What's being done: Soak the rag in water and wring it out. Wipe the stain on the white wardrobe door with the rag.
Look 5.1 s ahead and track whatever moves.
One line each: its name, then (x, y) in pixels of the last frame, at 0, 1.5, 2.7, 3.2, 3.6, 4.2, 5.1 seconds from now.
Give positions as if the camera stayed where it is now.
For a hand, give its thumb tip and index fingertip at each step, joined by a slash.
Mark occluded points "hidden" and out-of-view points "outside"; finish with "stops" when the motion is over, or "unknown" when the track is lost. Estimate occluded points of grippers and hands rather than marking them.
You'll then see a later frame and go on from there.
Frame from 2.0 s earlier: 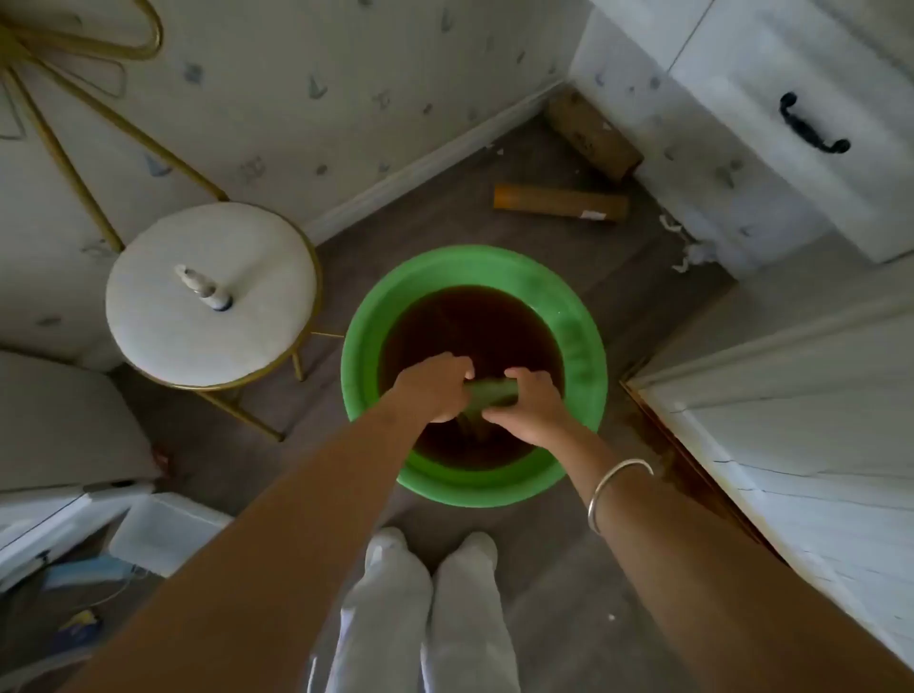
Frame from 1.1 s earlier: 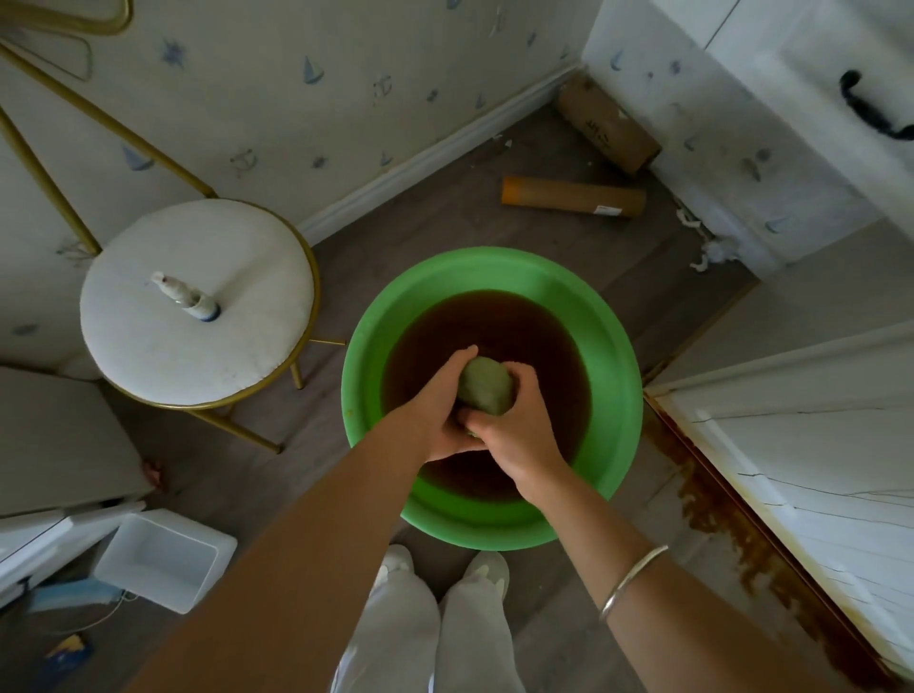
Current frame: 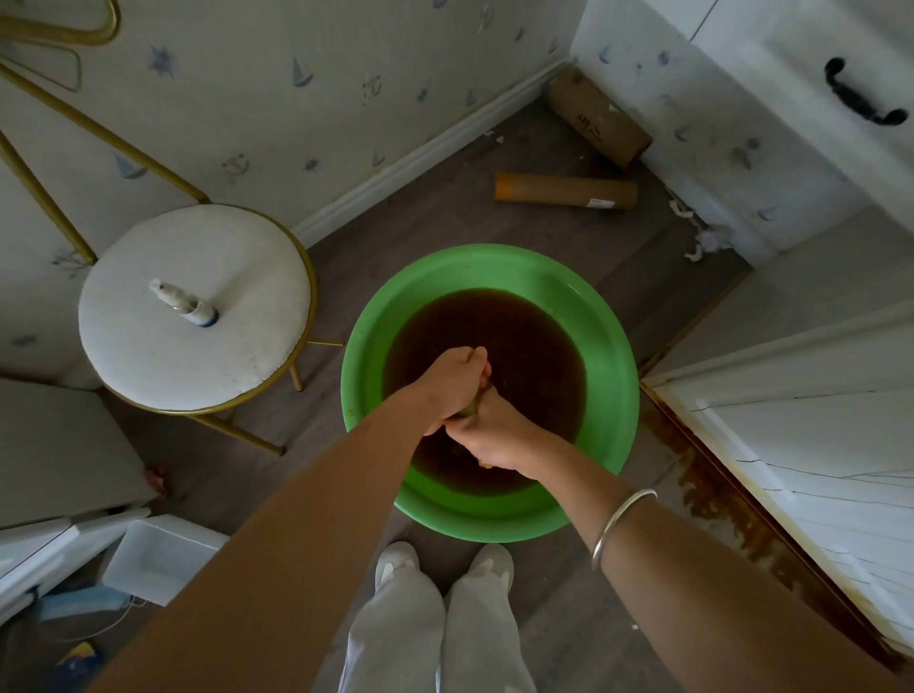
green cleaning rag: (473, 403) (493, 369) (480, 386) (606, 265) hidden hidden hidden
left hand: (481, 348)/(491, 376) (459, 325)/(466, 343) (463, 315)/(467, 356) (595, 238)/(597, 265) unknown
right hand: (443, 420)/(451, 405) (506, 336)/(501, 343) (520, 318)/(492, 347) (692, 262)/(651, 182) unknown

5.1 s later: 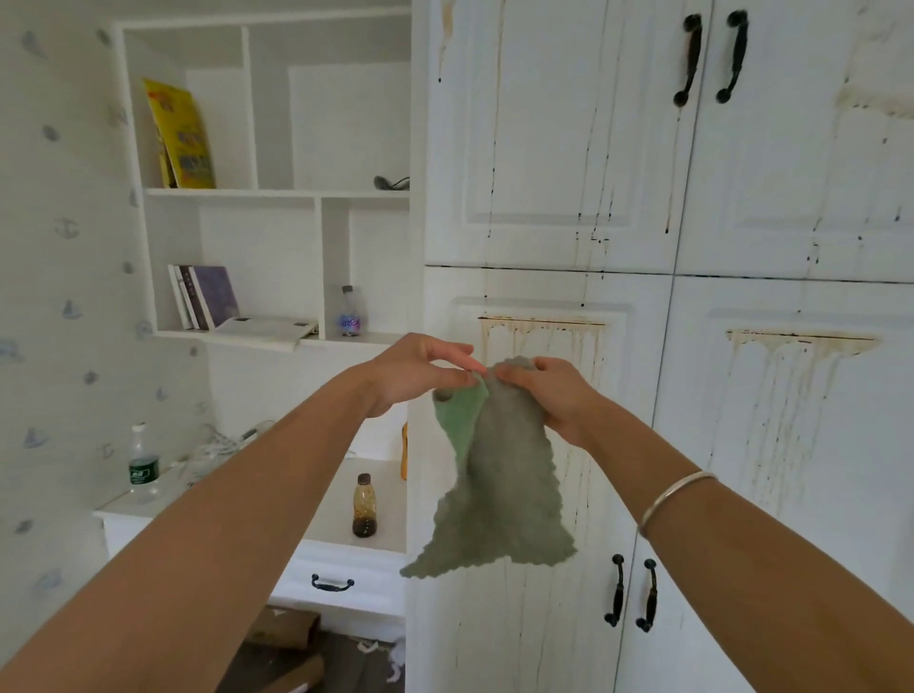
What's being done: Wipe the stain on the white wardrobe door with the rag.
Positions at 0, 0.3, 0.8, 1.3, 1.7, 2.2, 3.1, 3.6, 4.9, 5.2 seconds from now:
green cleaning rag: (496, 474) (465, 446) (479, 442) (481, 402) (521, 392) (511, 418) (550, 353) (569, 324) (507, 111) (455, 103)
left hand: (478, 380)/(490, 372) (474, 358)/(483, 354) (463, 387)/(463, 355) (465, 334)/(465, 337) (498, 310)/(513, 341) (499, 349)/(489, 370) (530, 307)/(527, 308) (562, 279)/(555, 266) (478, 114)/(468, 111) (429, 113)/(428, 127)
right hand: (491, 368)/(496, 375) (491, 354)/(471, 366) (486, 352)/(470, 351) (528, 303)/(509, 314) (555, 294)/(533, 312) (527, 363)/(531, 339) (554, 308)/(536, 322) (595, 281)/(561, 301) (525, 94)/(520, 98) (451, 129)/(436, 90)

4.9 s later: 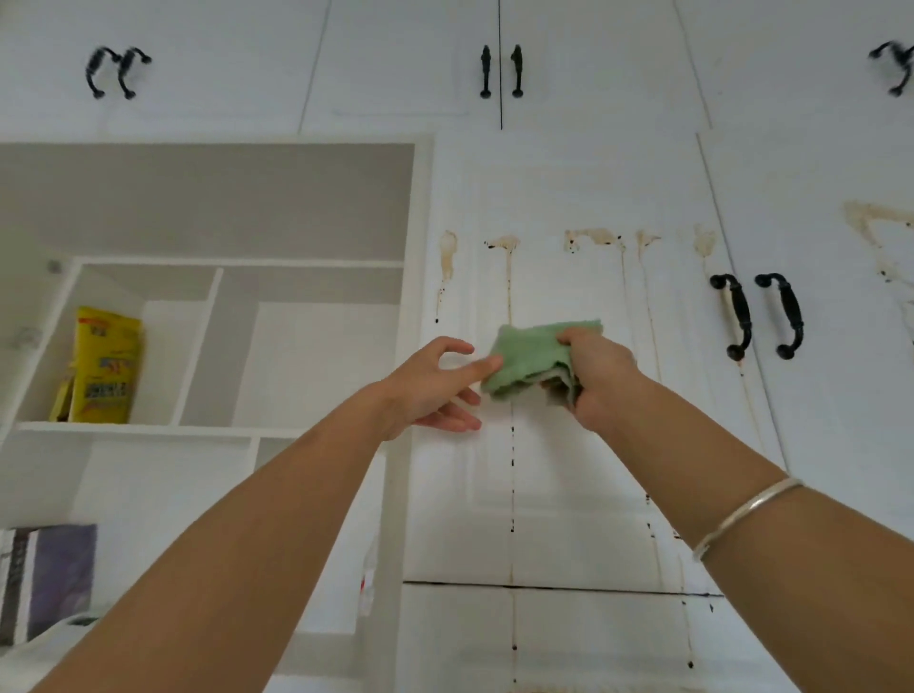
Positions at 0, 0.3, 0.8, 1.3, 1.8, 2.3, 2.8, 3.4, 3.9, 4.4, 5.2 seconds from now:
green cleaning rag: (536, 359) (458, 345) (465, 231) (502, 238) (507, 259) (645, 229) (697, 236) (608, 272) (528, 330) (659, 327) (602, 382)
left hand: (501, 361)/(480, 356) (422, 354)/(419, 370) (432, 314)/(412, 342) (432, 314)/(411, 339) (492, 303)/(470, 326) (489, 288)/(474, 313) (493, 290)/(474, 317) (481, 301)/(463, 327) (470, 338)/(463, 343) (484, 364)/(459, 383) (478, 385)/(456, 418)
right hand: (559, 339)/(550, 343) (453, 375)/(434, 330) (434, 252)/(429, 222) (475, 260)/(476, 227) (484, 287)/(478, 252) (613, 248)/(624, 214) (652, 240)/(687, 216) (587, 290)/(581, 256) (514, 366)/(498, 326) (624, 348)/(636, 308) (577, 425)/(569, 375)

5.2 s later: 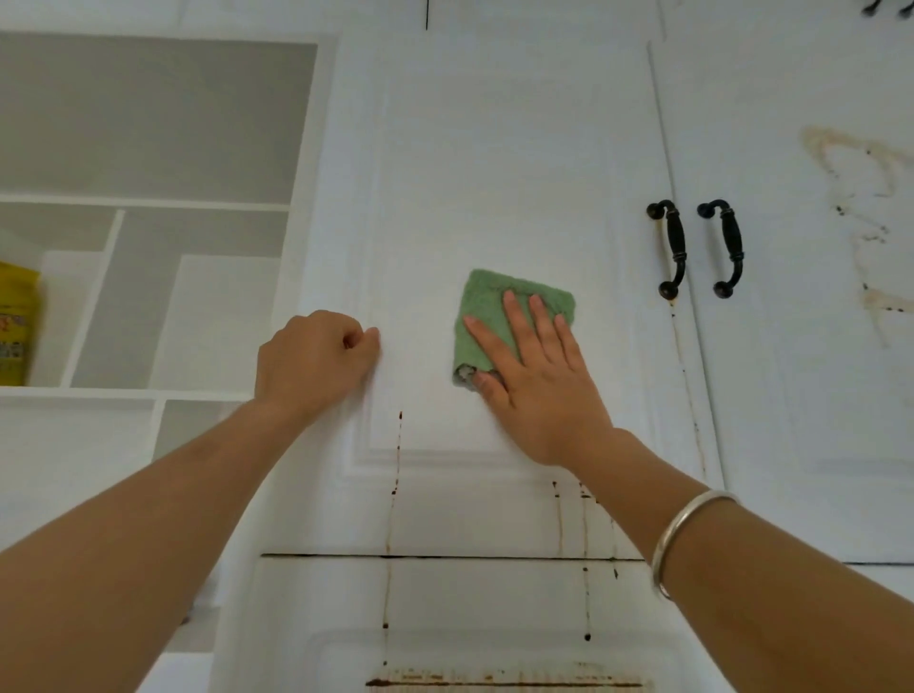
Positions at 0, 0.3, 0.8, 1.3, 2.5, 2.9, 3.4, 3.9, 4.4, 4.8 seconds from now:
green cleaning rag: (511, 321) (594, 345) (477, 392) (415, 402) (392, 495) (607, 489) (505, 500) (423, 529) (644, 559) (686, 471)
left hand: (366, 325)/(336, 363) (361, 356)/(330, 400) (365, 383)/(344, 426) (351, 393)/(336, 424) (348, 432)/(330, 469) (365, 426)/(334, 470) (370, 426)/(335, 466) (369, 430)/(338, 467) (492, 448)/(452, 486) (508, 449)/(469, 483)
right hand: (479, 370)/(476, 315) (554, 389)/(563, 333) (450, 452)/(443, 392) (397, 461)/(385, 405) (369, 543)/(362, 486) (581, 530)/(584, 466) (465, 540)/(480, 475) (419, 579)/(392, 534) (629, 606)/(610, 556) (660, 502)/(666, 442)

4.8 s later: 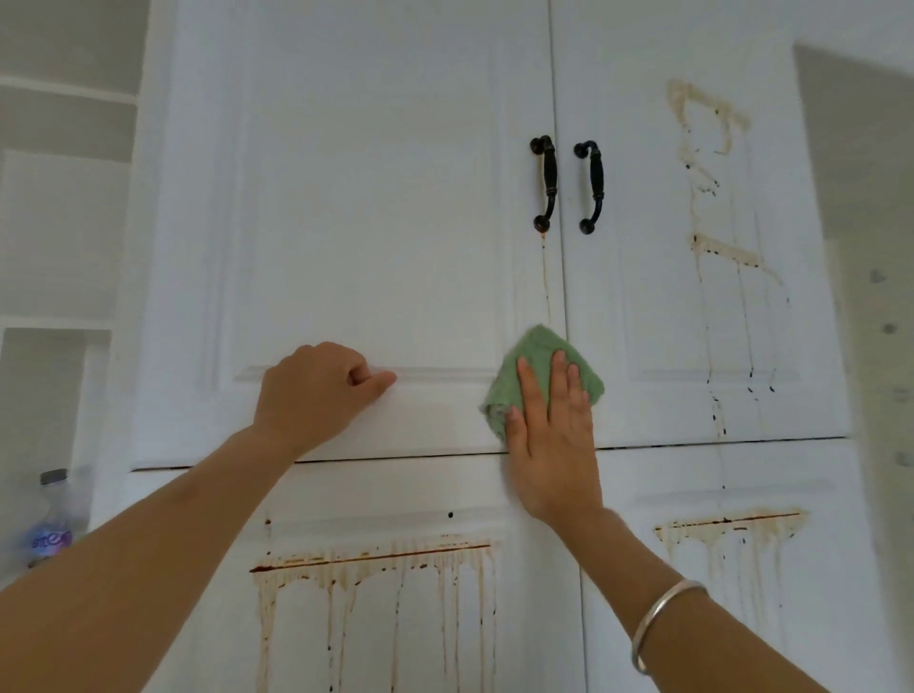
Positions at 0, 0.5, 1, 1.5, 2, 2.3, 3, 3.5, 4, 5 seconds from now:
green cleaning rag: (540, 379) (540, 251) (557, 244) (501, 202) (517, 167) (498, 178) (514, 310) (552, 250) (552, 227) (546, 331)
left hand: (390, 364)/(351, 395) (461, 262)/(422, 286) (461, 261)/(422, 283) (448, 267)/(423, 286) (458, 264)/(423, 283) (456, 264)/(423, 283) (456, 261)/(423, 284) (462, 258)/(425, 288) (461, 258)/(423, 285) (458, 291)/(429, 317)
right hand: (516, 404)/(528, 357) (518, 275)/(527, 230) (531, 257)/(558, 220) (468, 211)/(515, 180) (457, 169)/(537, 146) (463, 196)/(505, 157) (496, 339)/(499, 288) (530, 267)/(550, 220) (529, 250)/(561, 187) (548, 351)/(545, 317)

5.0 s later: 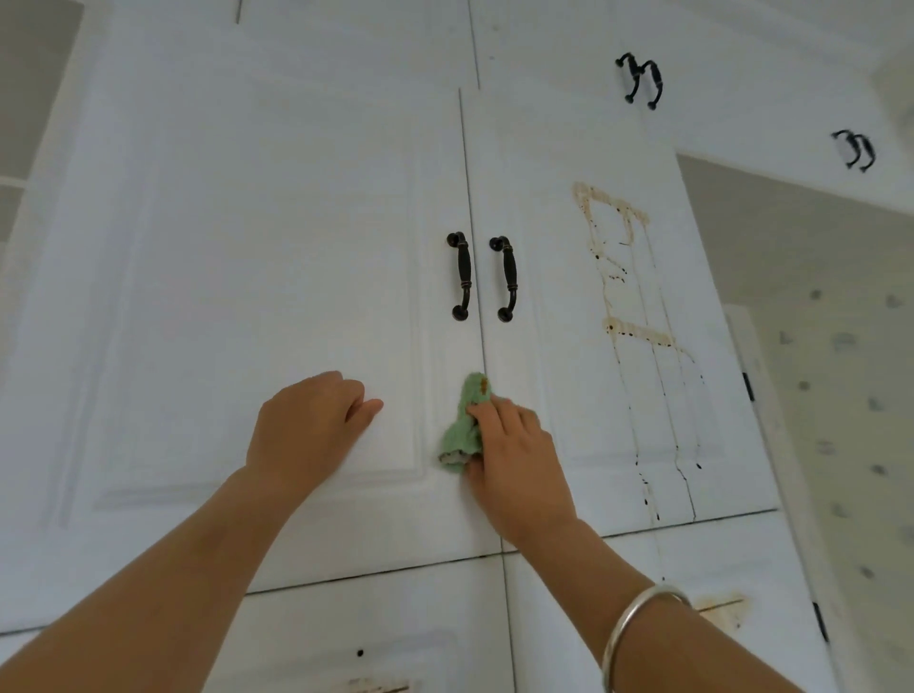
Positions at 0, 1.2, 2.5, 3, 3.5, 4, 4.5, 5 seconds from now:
green cleaning rag: (468, 424) (697, 333) (624, 215) (579, 211) (657, 258) (609, 322) (683, 325) (649, 372)
left hand: (372, 388)/(338, 419) (577, 331)/(562, 347) (568, 261)/(554, 275) (560, 268)/(557, 286) (553, 287)/(548, 305) (555, 303)/(538, 316) (567, 329)/(554, 349) (567, 350)/(559, 362)
right hand: (470, 447)/(468, 409) (677, 344)/(681, 311) (614, 222)/(605, 189) (555, 222)/(551, 183) (635, 268)/(643, 232) (605, 349)/(577, 305) (660, 334)/(670, 299) (634, 405)/(620, 357)

